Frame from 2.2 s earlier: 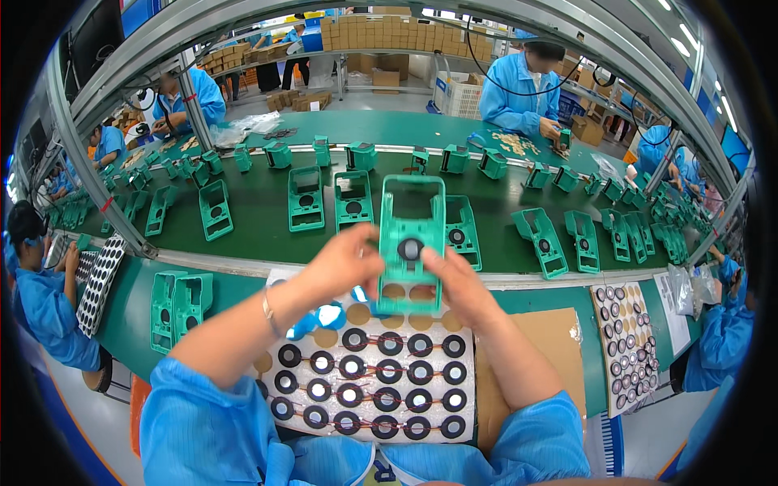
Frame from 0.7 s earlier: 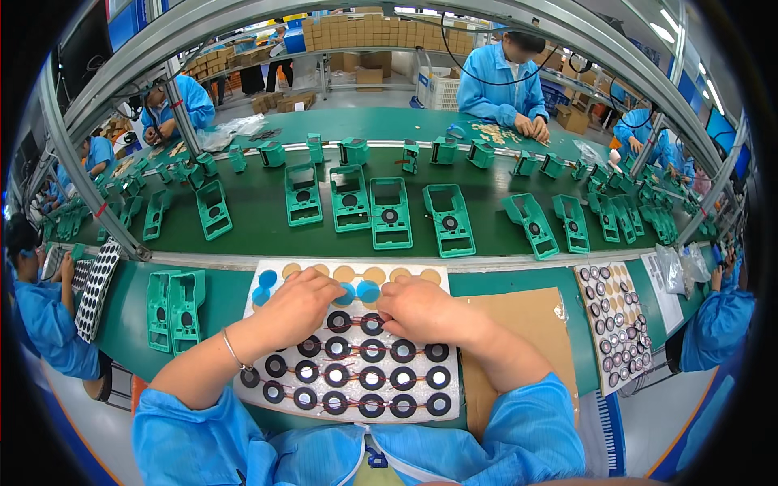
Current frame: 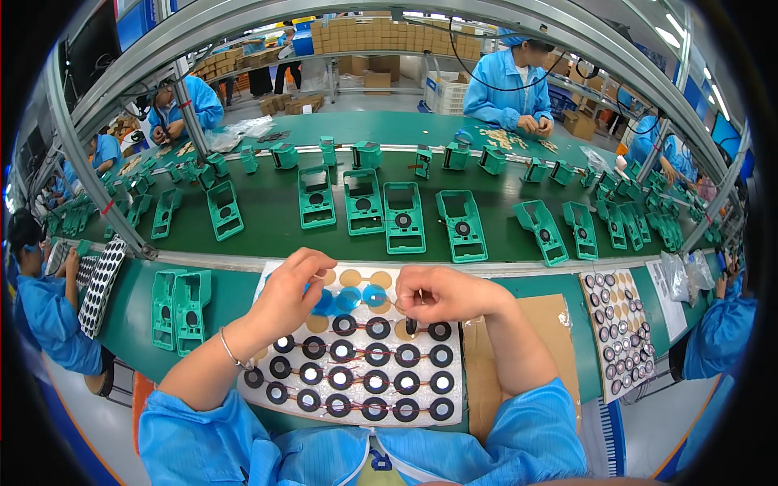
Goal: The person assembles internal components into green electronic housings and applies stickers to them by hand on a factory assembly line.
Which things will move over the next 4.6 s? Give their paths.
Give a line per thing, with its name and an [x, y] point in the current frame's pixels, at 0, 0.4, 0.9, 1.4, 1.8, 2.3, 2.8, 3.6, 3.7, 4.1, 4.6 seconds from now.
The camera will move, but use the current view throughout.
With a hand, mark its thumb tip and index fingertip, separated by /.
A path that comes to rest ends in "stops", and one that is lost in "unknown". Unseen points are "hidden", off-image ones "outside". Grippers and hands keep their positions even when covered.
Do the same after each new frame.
round black wired speaker: [411, 326] [396, 312] [376, 279] [371, 278] [362, 274] [355, 278] [347, 279] [402, 207] [403, 207] [437, 188] [391, 213]
left hand: [321, 280]/[333, 264] [386, 306]/[392, 305] [348, 264]/[359, 262] [340, 273]/[351, 266] [334, 274]/[338, 275] [335, 278]/[344, 280] [333, 277]/[338, 282] [327, 280]/[326, 278] [329, 277]/[328, 274] [371, 201]/[363, 209] [351, 201]/[348, 206]
right hand: [412, 314]/[414, 309] [395, 297]/[397, 293] [361, 297]/[358, 265] [358, 301]/[358, 265] [359, 296]/[355, 257] [362, 299]/[353, 263] [359, 298]/[344, 265] [405, 221]/[406, 197] [404, 221]/[406, 197] [441, 198]/[444, 184] [392, 230]/[392, 213]

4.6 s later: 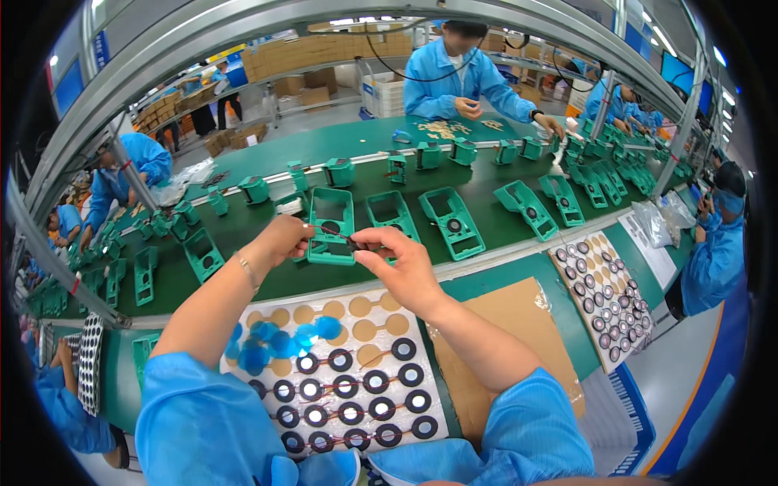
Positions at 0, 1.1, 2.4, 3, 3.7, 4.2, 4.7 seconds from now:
green plastic housing: [331, 226] [305, 298] [362, 244] [353, 247] stops
round black wired speaker: [355, 244] [316, 300] [365, 246] [352, 256] stops
round black wired speaker: [404, 349] [404, 349] [404, 349] [343, 347] [318, 304] [312, 310] [328, 264]
left hand: [316, 231]/[314, 237] [303, 330]/[295, 298] [343, 251]/[335, 236] [338, 356]/[348, 335] [296, 311]/[311, 310] [296, 314]/[304, 318] [285, 324]/[280, 323]
right hand: [361, 257]/[357, 240] [330, 317]/[312, 303] [378, 349]/[377, 346] [332, 339]/[330, 334] [322, 321]/[311, 292] [318, 326]/[300, 298] [333, 272]/[326, 248]

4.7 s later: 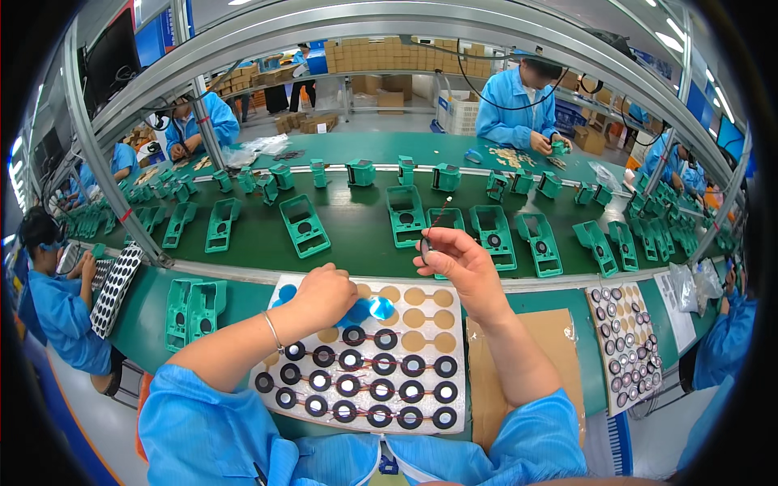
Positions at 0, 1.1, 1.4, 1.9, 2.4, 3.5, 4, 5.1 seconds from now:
green plastic housing: [406, 215] [403, 228] [362, 284] [350, 290] [347, 295] [352, 288] [371, 241] [380, 240]
round black wired speaker: [424, 249] [437, 235] [376, 285] [370, 299] [368, 303] [367, 306] [376, 243] [384, 240]
left hand: [355, 299]/[349, 297] [375, 235]/[376, 239] [349, 306]/[355, 292] [356, 327]/[361, 302] [350, 329]/[358, 305] [351, 335]/[352, 308] [357, 261]/[359, 248] [339, 320]/[339, 314]
right hand: [432, 256]/[425, 234] [441, 245]/[442, 235] [386, 304]/[382, 285] [377, 316]/[366, 300] [376, 320]/[360, 304] [368, 303]/[368, 293] [409, 248]/[415, 237] [358, 311]/[356, 307]

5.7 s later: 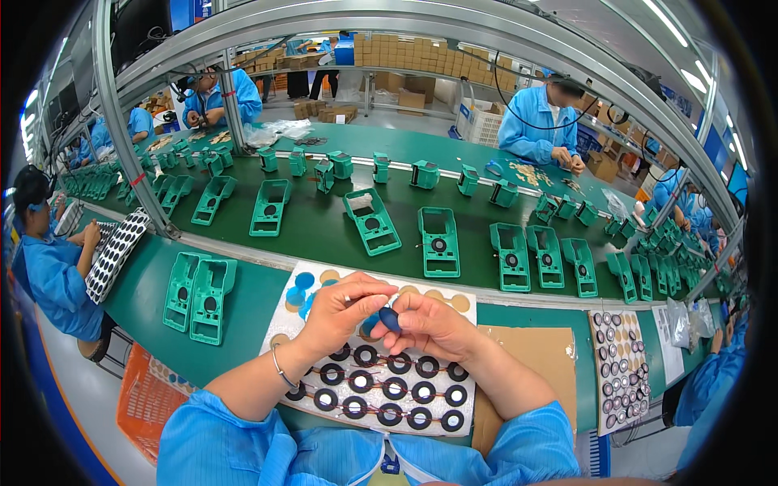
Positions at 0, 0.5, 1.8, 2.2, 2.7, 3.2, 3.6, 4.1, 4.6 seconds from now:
green plastic housing: [371, 221] [371, 221] [383, 221] [381, 222] [343, 259] [363, 295] [362, 288] [355, 289] [355, 280]
round black wired speaker: [389, 318] [391, 309] [474, 225] [451, 236] [399, 213] [366, 300] [365, 300] [357, 300] [354, 295]
left hand: [382, 302]/[392, 291] [373, 310]/[378, 311] [378, 224]/[369, 224] [369, 224]/[367, 227] [330, 256]/[337, 248] [352, 308]/[359, 286] [348, 317]/[354, 285] [341, 319]/[347, 285] [336, 315]/[340, 279]
right hand: [405, 313]/[384, 310] [390, 326]/[392, 294] [475, 237]/[487, 211] [446, 250]/[455, 232] [407, 227]/[410, 205] [370, 319]/[368, 298] [367, 321]/[360, 302] [359, 322]/[347, 295] [379, 298]/[422, 258]

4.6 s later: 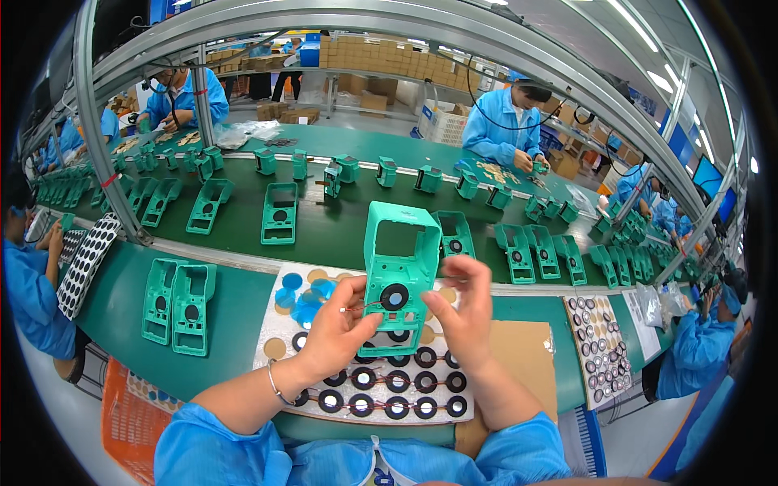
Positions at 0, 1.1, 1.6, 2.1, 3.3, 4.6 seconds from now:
green plastic housing: [397, 282] [385, 233] stops
green plastic housing: [280, 213] [280, 213] [280, 213] [280, 213] [280, 213] [308, 212]
round black wired speaker: [394, 296] [383, 236] stops
round black wired speaker: hidden hidden hidden [382, 300] [431, 268] [414, 254]
left hand: [380, 317]/[378, 282] [353, 220]/[343, 212] [386, 295]/[400, 297] [383, 289]/[397, 292] [364, 305]/[360, 310] [294, 217]/[288, 219]
right hand: [423, 296]/[461, 257] [378, 336]/[379, 329] [395, 300]/[391, 293] [384, 316]/[388, 284] [424, 283]/[427, 258] [415, 271]/[419, 244]

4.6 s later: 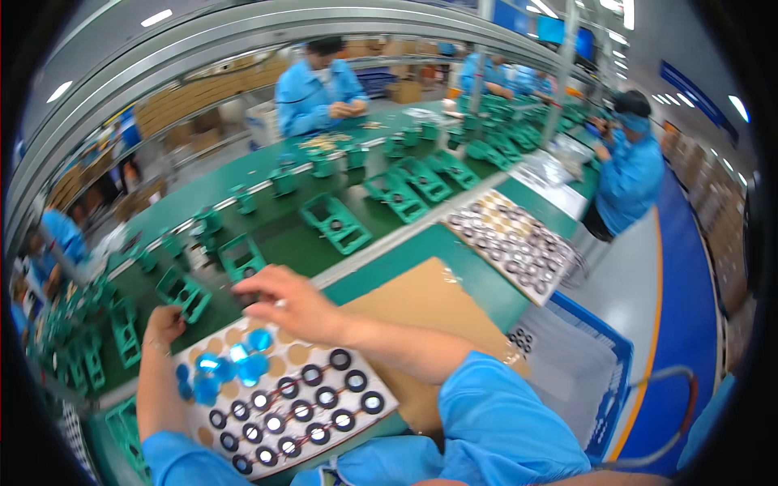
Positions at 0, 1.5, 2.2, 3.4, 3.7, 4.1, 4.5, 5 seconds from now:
green plastic housing: [184, 293] [219, 351] [212, 362] [206, 357] [214, 342] [201, 298] [163, 340] [163, 340]
round black wired speaker: [247, 295] [184, 374] [185, 386] [203, 381] [211, 354] [200, 302] [165, 343] [165, 343]
left hand: [177, 305]/[174, 309] [250, 371]/[235, 342] [247, 375]/[241, 343] [262, 377]/[248, 346] [247, 353]/[239, 327] [204, 291]/[204, 294] [239, 417]/[234, 409] [239, 419]/[234, 414]
right hand: [252, 312]/[240, 287] [261, 350]/[242, 340] [263, 353]/[246, 351] [255, 341]/[255, 329] [256, 317]/[260, 306] [279, 372]/[276, 364] [270, 364]/[269, 358] [269, 397]/[267, 389]

